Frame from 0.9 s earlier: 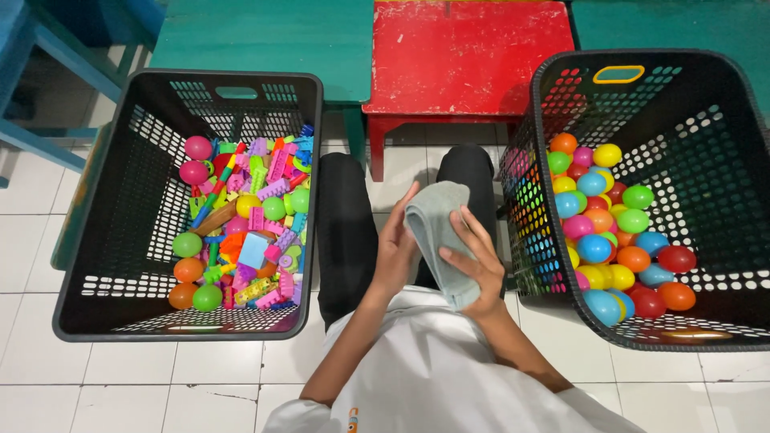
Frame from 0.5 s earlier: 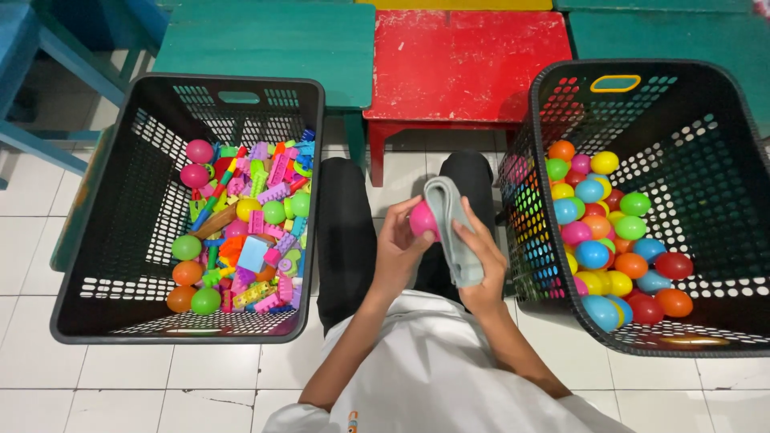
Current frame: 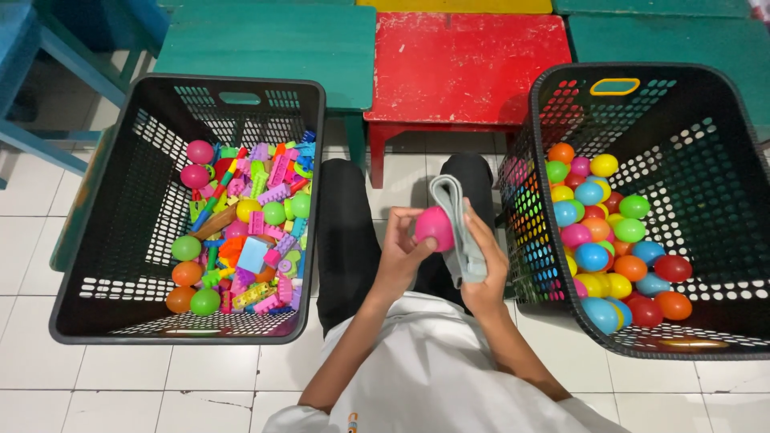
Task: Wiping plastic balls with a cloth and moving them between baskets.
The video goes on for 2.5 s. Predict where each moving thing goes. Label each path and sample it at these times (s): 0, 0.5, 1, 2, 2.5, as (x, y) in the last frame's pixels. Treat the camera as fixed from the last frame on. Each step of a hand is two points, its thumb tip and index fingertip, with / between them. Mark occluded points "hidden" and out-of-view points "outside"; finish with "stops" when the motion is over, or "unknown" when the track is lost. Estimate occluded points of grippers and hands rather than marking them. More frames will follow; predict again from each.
gray folded cloth: (458, 226) (463, 223) (461, 226) (441, 244) (443, 243)
left hand: (437, 237)/(420, 210) (445, 247)/(418, 217) (452, 250)/(434, 206) (437, 242)/(421, 208) (424, 230)/(422, 210)
right hand: (464, 254)/(461, 219) (465, 249)/(465, 217) (469, 261)/(463, 217) (441, 285)/(435, 248) (451, 297)/(438, 243)

